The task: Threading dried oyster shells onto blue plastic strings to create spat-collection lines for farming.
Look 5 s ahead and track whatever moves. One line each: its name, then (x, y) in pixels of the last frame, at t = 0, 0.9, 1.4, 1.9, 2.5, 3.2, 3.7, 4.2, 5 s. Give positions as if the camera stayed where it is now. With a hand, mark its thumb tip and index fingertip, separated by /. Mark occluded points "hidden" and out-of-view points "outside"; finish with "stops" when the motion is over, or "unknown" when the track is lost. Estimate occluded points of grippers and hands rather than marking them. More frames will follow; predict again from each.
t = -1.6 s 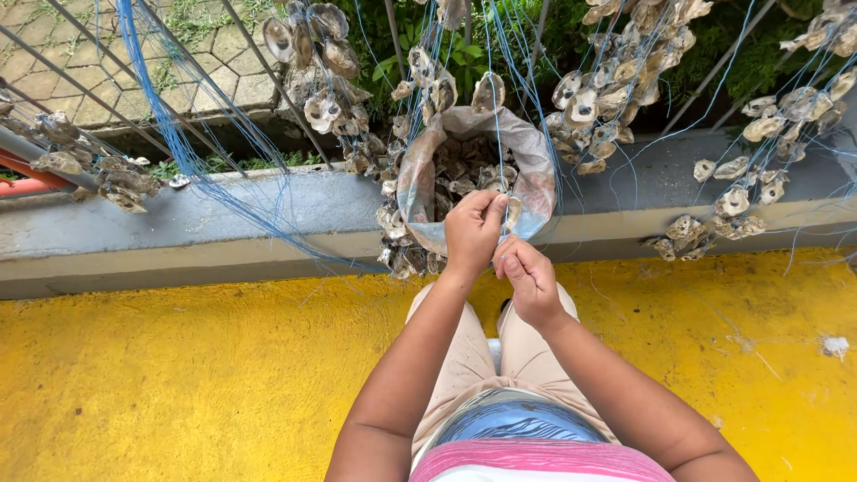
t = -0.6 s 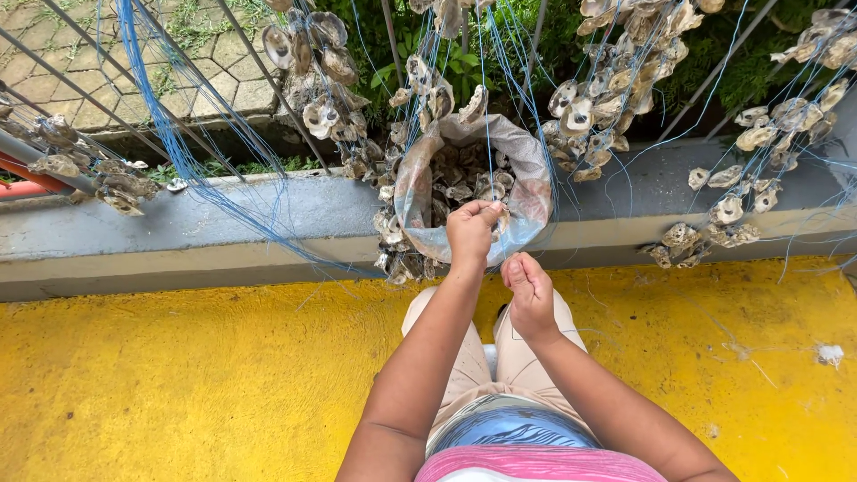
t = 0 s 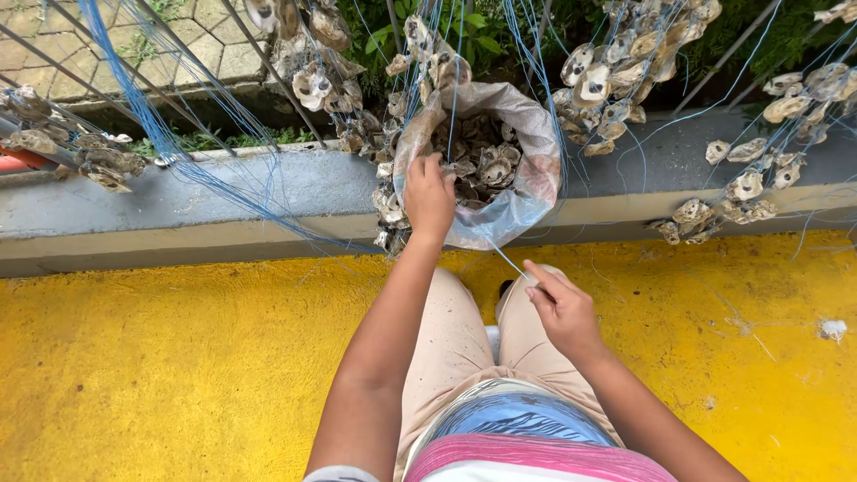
blue plastic string: (501, 252) (589, 223) (559, 269) (540, 280) (522, 277) (531, 279) (524, 279) (524, 272) (515, 263)
small white oyster shell: (449, 174) (475, 113) stops
left hand: (450, 178)/(438, 158) (455, 197)/(460, 195) (490, 160)/(496, 156) (489, 156)/(489, 153) (458, 146)/(451, 143) (496, 188)/(513, 157) (495, 172)/(493, 163) (488, 156)/(492, 143) (473, 137)/(471, 137)
right hand: (528, 291)/(528, 267) (672, 266)/(663, 250) (598, 244)/(588, 246) (584, 251)/(576, 254) (572, 257)/(564, 259) (567, 269)/(559, 269) (547, 258)/(542, 259) (553, 258)/(548, 260) (557, 240)/(550, 236)

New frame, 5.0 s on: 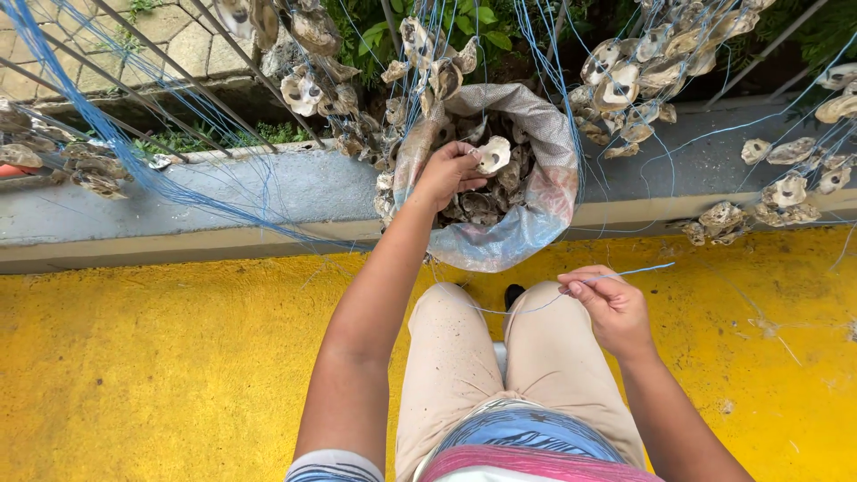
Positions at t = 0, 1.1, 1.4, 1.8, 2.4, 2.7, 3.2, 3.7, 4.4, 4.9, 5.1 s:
blue plastic string: (522, 311) (496, 274) (490, 252) (491, 282) (579, 252) (541, 269) (470, 271) (487, 288) (487, 284) (498, 282) (492, 286)
ragged white oyster shell: (491, 155) (466, 215) (475, 224) (480, 258) (453, 258) (504, 282) (507, 314) (506, 322) (494, 317) (505, 316) (508, 315)
left hand: (477, 152)/(474, 150) (462, 219)/(457, 204) (468, 233)/(464, 219) (479, 254)/(479, 246) (443, 261)/(449, 250) (492, 285)/(505, 274) (506, 325)/(501, 311) (499, 321)/(493, 313) (499, 327)/(498, 305) (511, 330)/(506, 298) (503, 334)/(495, 314)
right hand: (571, 288)/(562, 281) (506, 286)/(492, 292) (505, 276)/(492, 281) (498, 268)/(501, 290) (773, 204)/(754, 203) (594, 259)/(623, 209) (527, 312)/(523, 314) (517, 335)/(518, 332) (534, 396)/(527, 391) (519, 338)/(512, 341) (526, 313)/(514, 315)

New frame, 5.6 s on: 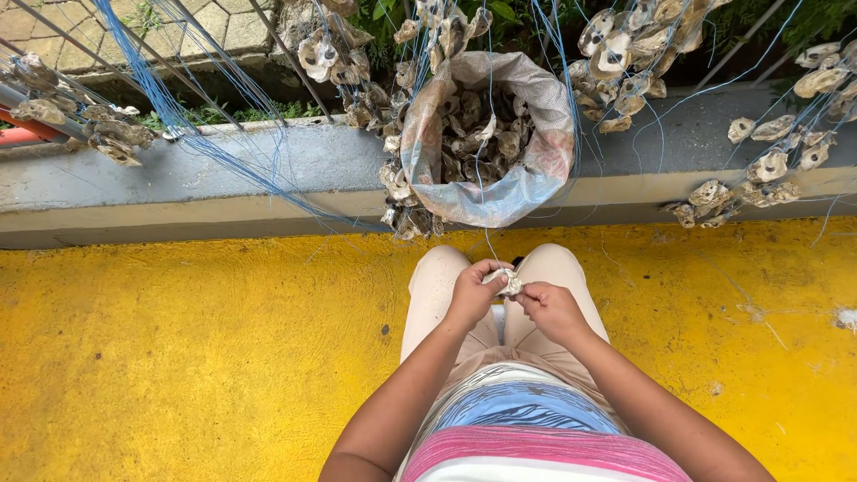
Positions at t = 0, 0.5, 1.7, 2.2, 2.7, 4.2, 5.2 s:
ragged white oyster shell: (506, 281) (494, 271) (494, 292) (478, 281) (494, 296) (500, 285) (493, 289)
left hand: (507, 276)/(512, 269) (495, 264)/(500, 259) (491, 277)/(498, 270) (475, 266)/(476, 265) (490, 278)/(494, 275) (495, 273)/(498, 259) (493, 278)/(489, 270)
right hand: (519, 300)/(513, 298) (520, 311)/(513, 283) (516, 265)/(513, 260) (531, 249)/(529, 245) (525, 254)/(529, 252) (565, 202)/(554, 199) (495, 257)/(490, 250)

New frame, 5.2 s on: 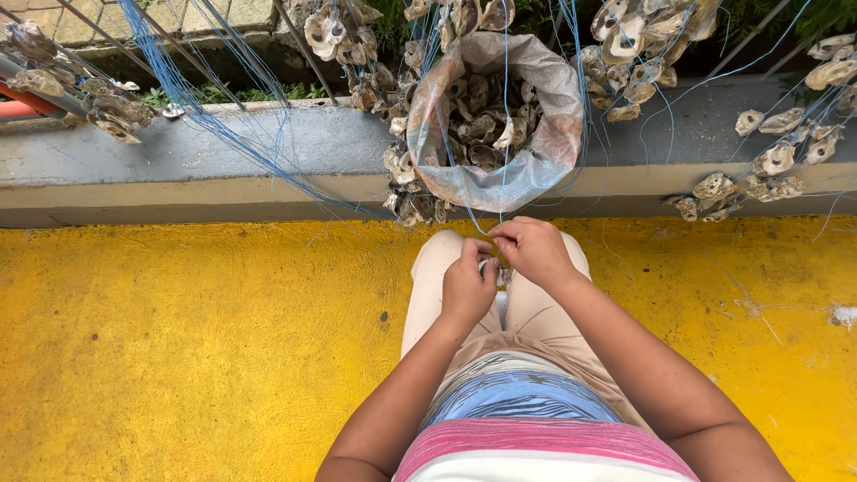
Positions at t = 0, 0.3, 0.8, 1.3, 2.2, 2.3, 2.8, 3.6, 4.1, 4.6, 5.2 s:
blue plastic string: (501, 214) (496, 215) (491, 218) (496, 214) (505, 216) (507, 217) (521, 227) (511, 229) (547, 275) (510, 238) (517, 233)
ragged white oyster shell: (495, 272) (497, 266) (500, 267) (505, 267) (499, 266) (497, 268) (514, 265) (521, 276) (507, 254) (508, 260) (524, 272)
left hand: (496, 260)/(492, 252) (489, 250)/(489, 239) (493, 251)/(492, 227) (498, 252)/(509, 246) (497, 246)/(512, 238) (498, 251)/(513, 245) (504, 251)/(512, 238) (526, 255)/(526, 257) (505, 229)/(511, 240) (520, 256)/(524, 246) (524, 271)/(529, 265)
right hand: (499, 239)/(494, 232) (504, 244)/(498, 236) (504, 249)/(493, 238) (500, 247)/(492, 220) (504, 252)/(487, 246) (503, 259)/(493, 258) (532, 262)/(535, 260) (528, 345)/(520, 334) (636, 336)/(630, 316) (547, 262)/(541, 263) (577, 244)/(571, 257)

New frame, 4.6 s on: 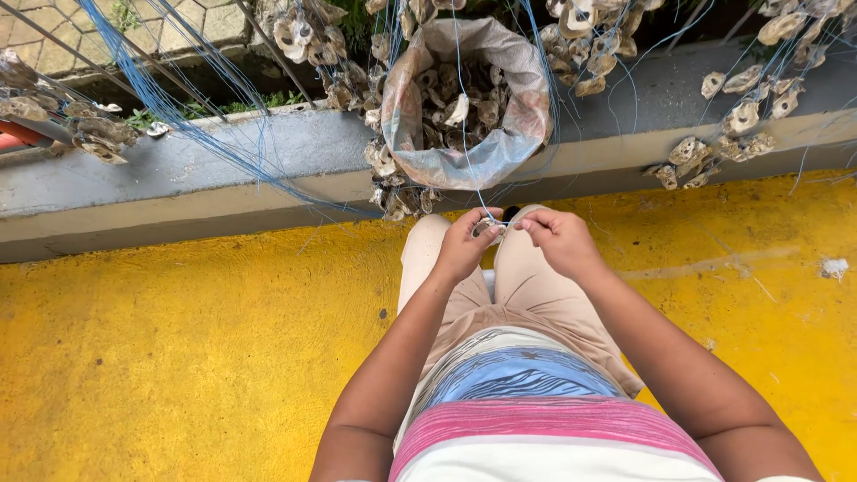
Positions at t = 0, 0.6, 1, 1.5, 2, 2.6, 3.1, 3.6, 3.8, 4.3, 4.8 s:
blue plastic string: (485, 208) (491, 203) (503, 204) (510, 211) (515, 203) (509, 215) (552, 181) (544, 166) (535, 159) (523, 145) (517, 152)
ragged white oyster shell: (485, 229) (500, 239) (506, 246) (510, 259) (522, 260) (484, 193) (461, 86) hidden hidden hidden hidden
left hand: (495, 224)/(499, 214) (500, 238)/(505, 233) (504, 246)/(509, 242) (523, 254)/(517, 251) (528, 244)/(525, 255) (484, 174)/(481, 186) (459, 68)/(453, 79) (431, 126)/(428, 126) (426, 122)/(426, 123) (433, 107)/(434, 105) (454, 125)/(447, 100)
right hand: (521, 227)/(516, 230) (548, 207)/(544, 220) (532, 227)/(527, 243) (504, 308)/(507, 305) (510, 295)/(515, 297) (547, 248)/(543, 239) (639, 269)/(621, 258) (577, 221)/(571, 213) (569, 222)/(563, 215) (546, 195)/(543, 186) (534, 170)/(533, 158)

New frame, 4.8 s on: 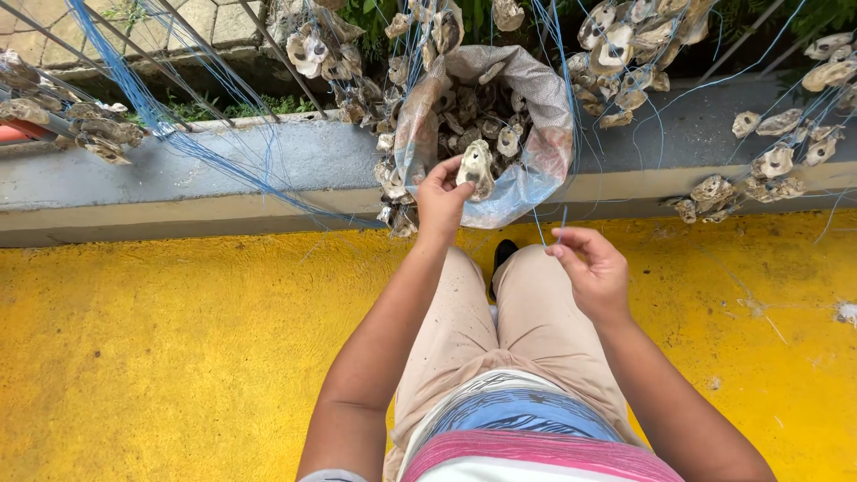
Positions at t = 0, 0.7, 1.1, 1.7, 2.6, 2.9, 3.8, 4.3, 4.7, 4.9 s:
blue plastic string: (540, 228) (573, 208) (551, 214) (563, 232) (503, 245) (535, 247) (498, 239) (503, 246) (516, 250) (508, 250)
long greenish oyster shell: (475, 169) (513, 237) (516, 249) (527, 279) (499, 269) (510, 289) (509, 291) (495, 277) (509, 276) (515, 278)
left hand: (474, 184)/(468, 157) (510, 234)/(507, 218) (520, 246)/(521, 228) (534, 283)/(538, 265) (502, 269)/(501, 253) (513, 293)/(516, 275) (515, 289)/(517, 283) (499, 269)/(502, 266) (509, 267)/(514, 264) (515, 268)/(519, 264)
right hand: (557, 249)/(556, 236) (542, 231)/(541, 225) (533, 244)/(526, 234) (534, 294)/(531, 284) (565, 314)/(563, 315) (576, 200)/(576, 201) (508, 250)/(507, 247) (516, 258)/(510, 243) (515, 317)/(508, 316) (526, 330)/(516, 334)

